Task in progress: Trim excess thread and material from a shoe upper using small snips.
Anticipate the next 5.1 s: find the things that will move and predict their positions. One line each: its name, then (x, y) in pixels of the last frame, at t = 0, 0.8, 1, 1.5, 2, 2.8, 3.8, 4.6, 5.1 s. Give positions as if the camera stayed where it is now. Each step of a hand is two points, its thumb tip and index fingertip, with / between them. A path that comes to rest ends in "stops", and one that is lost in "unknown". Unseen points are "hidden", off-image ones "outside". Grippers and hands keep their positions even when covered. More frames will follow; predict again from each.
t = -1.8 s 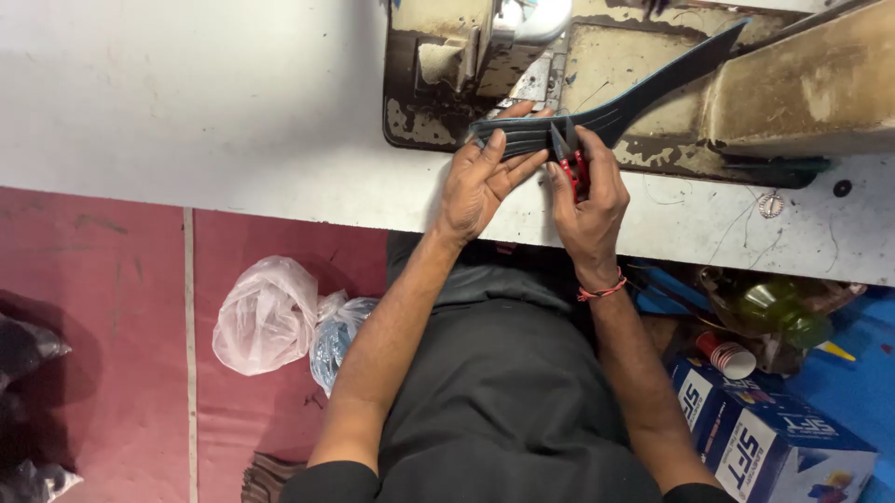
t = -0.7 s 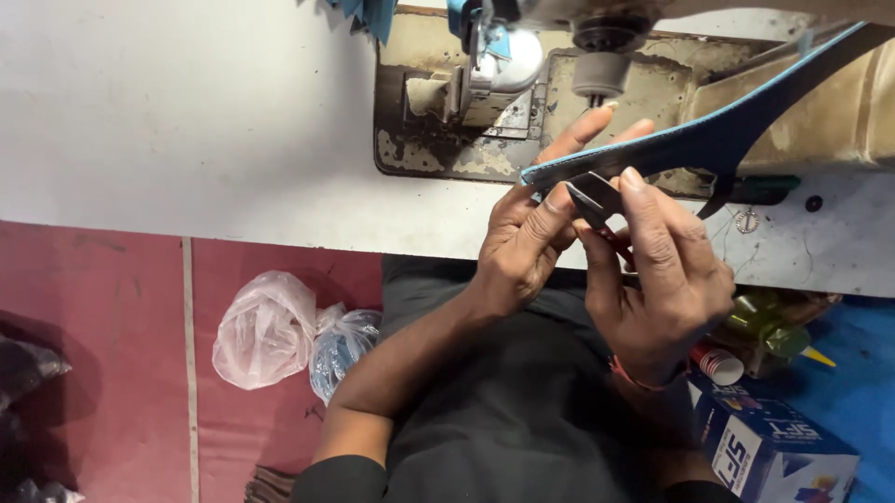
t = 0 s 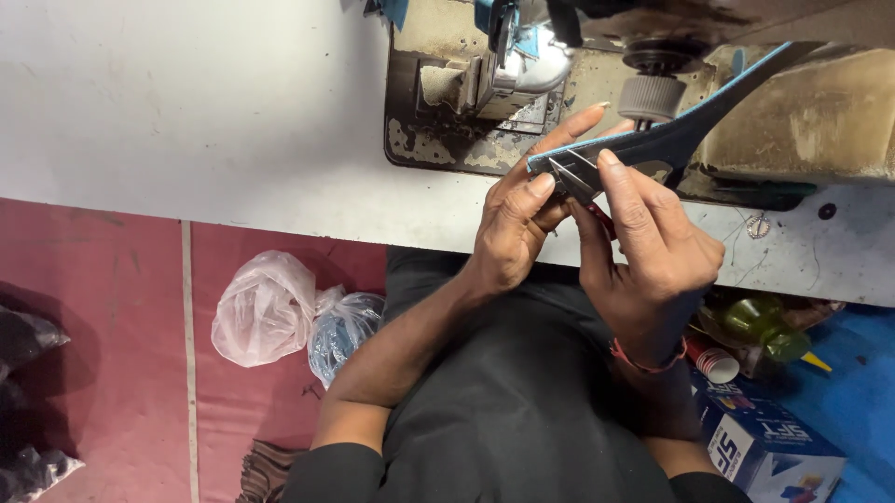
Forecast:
black shoe upper with blue lining: (674, 141) (660, 141) (646, 145) (624, 134) (654, 132) (649, 139) (646, 128) (644, 147) (645, 152)
red-handled thread snips: (593, 198) (593, 195) (587, 191) (555, 167) (587, 178) (587, 190) (573, 193) (592, 190) (597, 196)
left hand: (544, 176)/(584, 117) (548, 175)/(592, 125) (546, 177)/(590, 130) (530, 171)/(562, 120) (519, 168)/(564, 119) (527, 172)/(567, 124) (529, 177)/(569, 147) (527, 166)/(562, 138) (515, 168)/(557, 138)
right hand: (576, 197)/(607, 162) (582, 192)/(608, 159) (579, 192)/(601, 158) (582, 179)/(572, 146) (573, 184)/(603, 141) (571, 185)/(593, 144) (571, 185)/(603, 151) (565, 193)/(594, 160) (569, 197)/(604, 160)

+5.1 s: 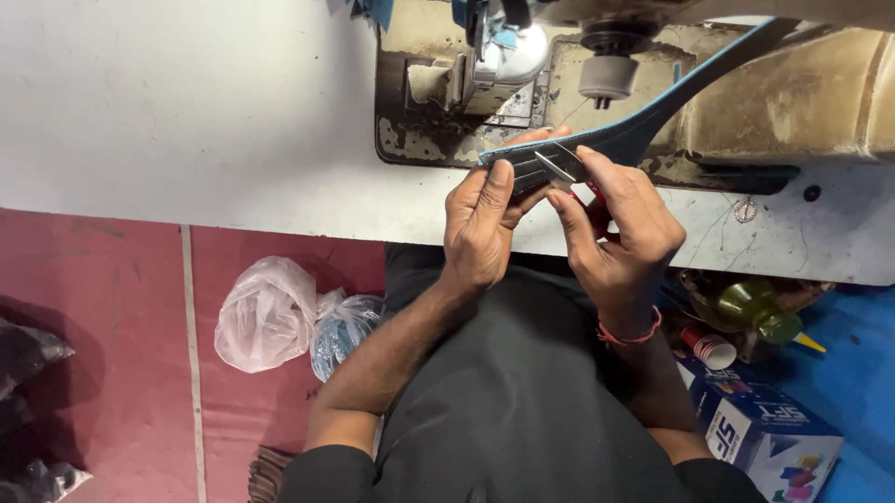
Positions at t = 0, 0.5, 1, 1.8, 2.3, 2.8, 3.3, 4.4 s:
black shoe upper with blue lining: (625, 140) (615, 137) (606, 138) (612, 128) (624, 136) (608, 134) (627, 135) (592, 136)
left hand: (498, 162)/(539, 131) (497, 166)/(538, 132) (503, 169)/(540, 134) (505, 164)/(550, 142) (505, 162)/(549, 128) (507, 168)/(545, 130) (512, 164)/(557, 144) (519, 164)/(557, 147)
right hand: (553, 188)/(584, 150) (552, 188)/(583, 150) (552, 187)/(580, 148) (563, 181)/(592, 156) (554, 182)/(584, 149) (555, 183)/(581, 147) (559, 184)/(603, 158) (572, 190)/(599, 142)

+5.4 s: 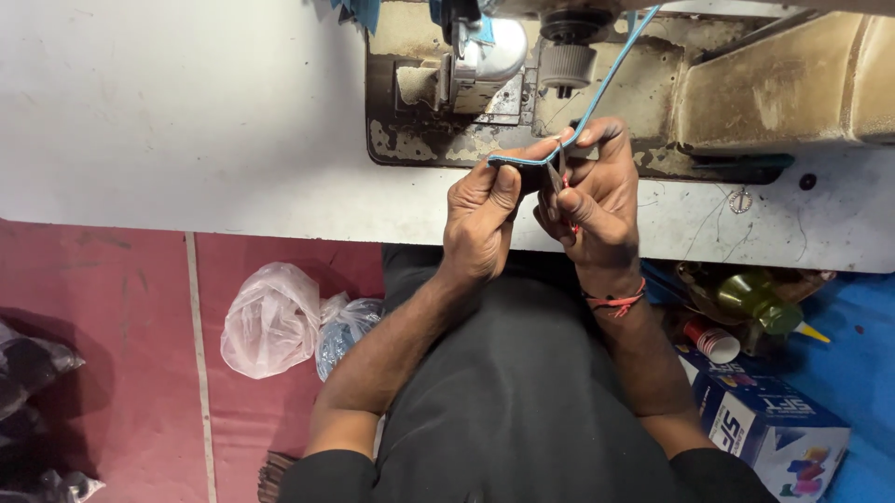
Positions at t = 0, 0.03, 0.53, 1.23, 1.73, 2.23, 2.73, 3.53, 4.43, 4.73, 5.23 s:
black shoe upper with blue lining: (575, 137) (574, 137) (579, 136) (572, 134) (606, 107) (609, 120) (597, 123) (601, 127) (591, 123) (585, 120) (559, 110)
red-handled thread snips: (562, 183) (562, 183) (568, 179) (584, 172) (581, 159) (586, 166) (576, 168) (574, 169) (555, 154) (580, 169) (577, 193)
left hand: (508, 167)/(544, 149) (508, 167)/(544, 148) (518, 167)/(550, 146) (506, 156)/(542, 141) (476, 148)/(518, 124) (470, 146)/(515, 128) (468, 148)/(510, 132) (508, 161)/(519, 137) (520, 163)/(521, 138) (532, 167)/(528, 132) (518, 177)/(531, 126)
right hand: (567, 189)/(586, 139) (566, 188)/(586, 138) (571, 184)/(591, 138) (583, 171)/(589, 133) (557, 161)/(576, 134) (554, 165)/(581, 148) (550, 164)/(575, 143) (548, 166)/(570, 141) (550, 161)/(568, 128) (549, 164)/(581, 130) (537, 169)/(546, 165)

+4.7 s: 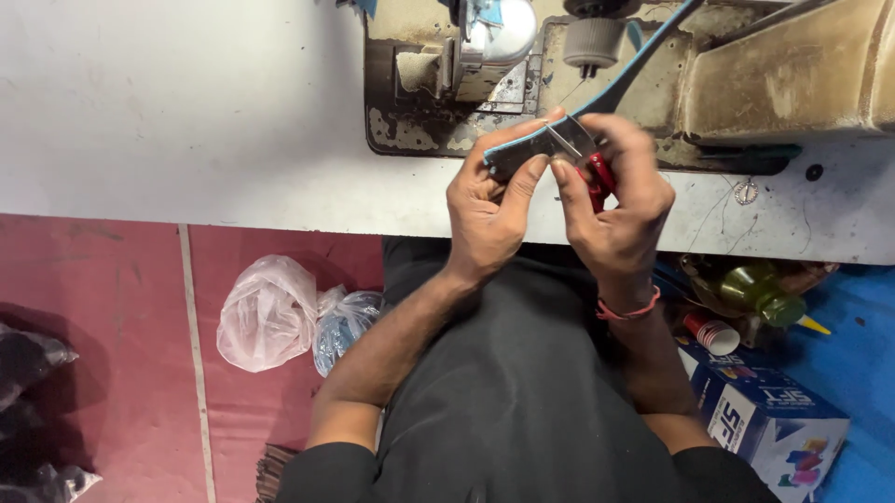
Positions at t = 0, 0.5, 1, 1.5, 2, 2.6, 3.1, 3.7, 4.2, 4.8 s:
black shoe upper with blue lining: (593, 112) (566, 101) (567, 95) (606, 139) (591, 163) (596, 161) (615, 141) (611, 128) (610, 131) (616, 123)
red-handled thread snips: (587, 162) (584, 187) (624, 174) (651, 150) (733, 147) (710, 122) (785, 111) (574, 183) (577, 180) (580, 178)
left hand: (538, 160)/(534, 124) (522, 170)/(538, 117) (519, 192)/(550, 127) (513, 154)/(524, 128) (468, 150)/(472, 129) (483, 166)/(514, 136) (511, 165)/(530, 128) (503, 167)/(526, 129) (507, 171)/(532, 129) (518, 167)/(536, 119)
right hand: (555, 156)/(589, 121) (543, 162)/(553, 158) (569, 171)/(576, 177) (624, 143)/(631, 131) (668, 136)/(763, 98) (669, 106)/(718, 63) (742, 127)/(781, 86) (561, 186)/(581, 144) (566, 184)/(582, 144) (561, 178)/(587, 144)

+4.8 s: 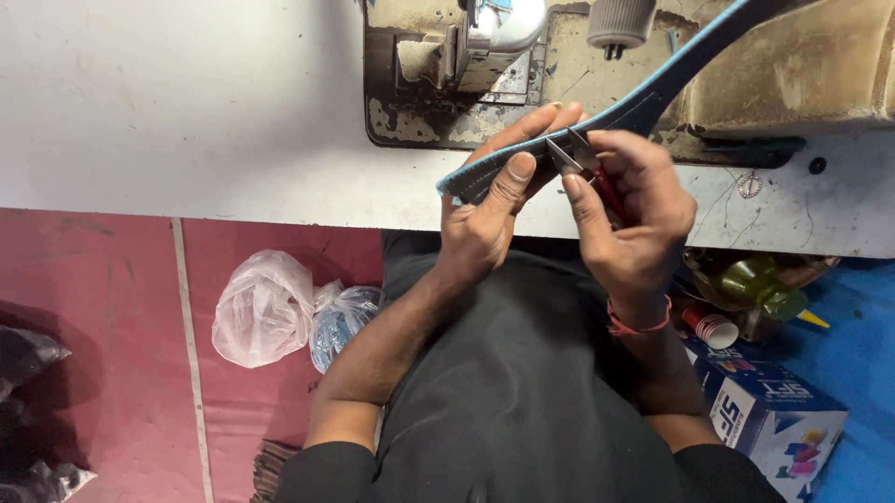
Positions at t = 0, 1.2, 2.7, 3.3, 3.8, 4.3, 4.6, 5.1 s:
black shoe upper with blue lining: (629, 117) (618, 118) (611, 142) (596, 170) (562, 162) (555, 159) (549, 160) (542, 159)
red-handled thread snips: (590, 173) (586, 182) (641, 179) (695, 140) (660, 142) (585, 174) (580, 173) (575, 174)
left hand: (528, 161)/(546, 112) (531, 159)/(559, 128) (525, 157)/(561, 138) (471, 139)/(510, 125) (539, 173)/(541, 133) (540, 174)/(545, 135) (536, 174)/(543, 134) (532, 173)/(542, 140)
right hand: (570, 174)/(598, 138) (598, 175)/(622, 146) (630, 168)/(635, 135) (657, 131)/(682, 107) (635, 143)/(657, 125) (585, 185)/(610, 137) (576, 186)/(598, 141) (571, 185)/(588, 139)

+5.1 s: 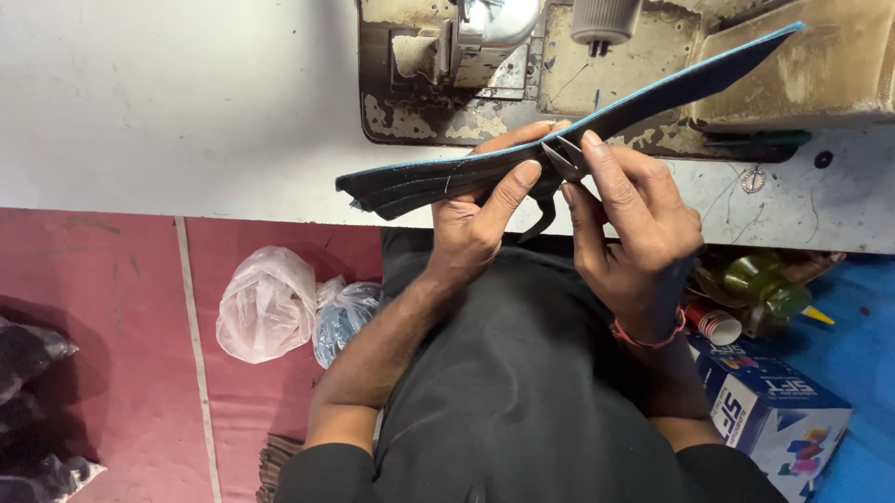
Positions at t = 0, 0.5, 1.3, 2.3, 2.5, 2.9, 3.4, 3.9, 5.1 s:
black shoe upper with blue lining: (543, 155) (541, 159) (554, 171) (488, 176) (473, 181) (444, 197) (394, 220) (372, 228) (373, 235)
red-handled thread snips: (576, 170) (586, 178) (660, 201) (721, 163) (719, 177) (686, 177) (608, 168) (562, 160) (544, 159)
left hand: (532, 169)/(542, 136) (534, 174)/(547, 135) (519, 163)/(545, 149) (453, 156)/(483, 138) (396, 154)/(469, 135) (361, 152)/(455, 146) (531, 185)/(516, 135) (484, 146)/(470, 127) (482, 150)/(472, 128)
right hand: (572, 182)/(588, 135) (564, 184)/(600, 141) (694, 209)/(645, 157) (666, 129)/(667, 132) (660, 147)/(670, 145) (632, 156)/(641, 150) (548, 158)/(561, 141) (541, 164)/(562, 108) (529, 167)/(545, 113)

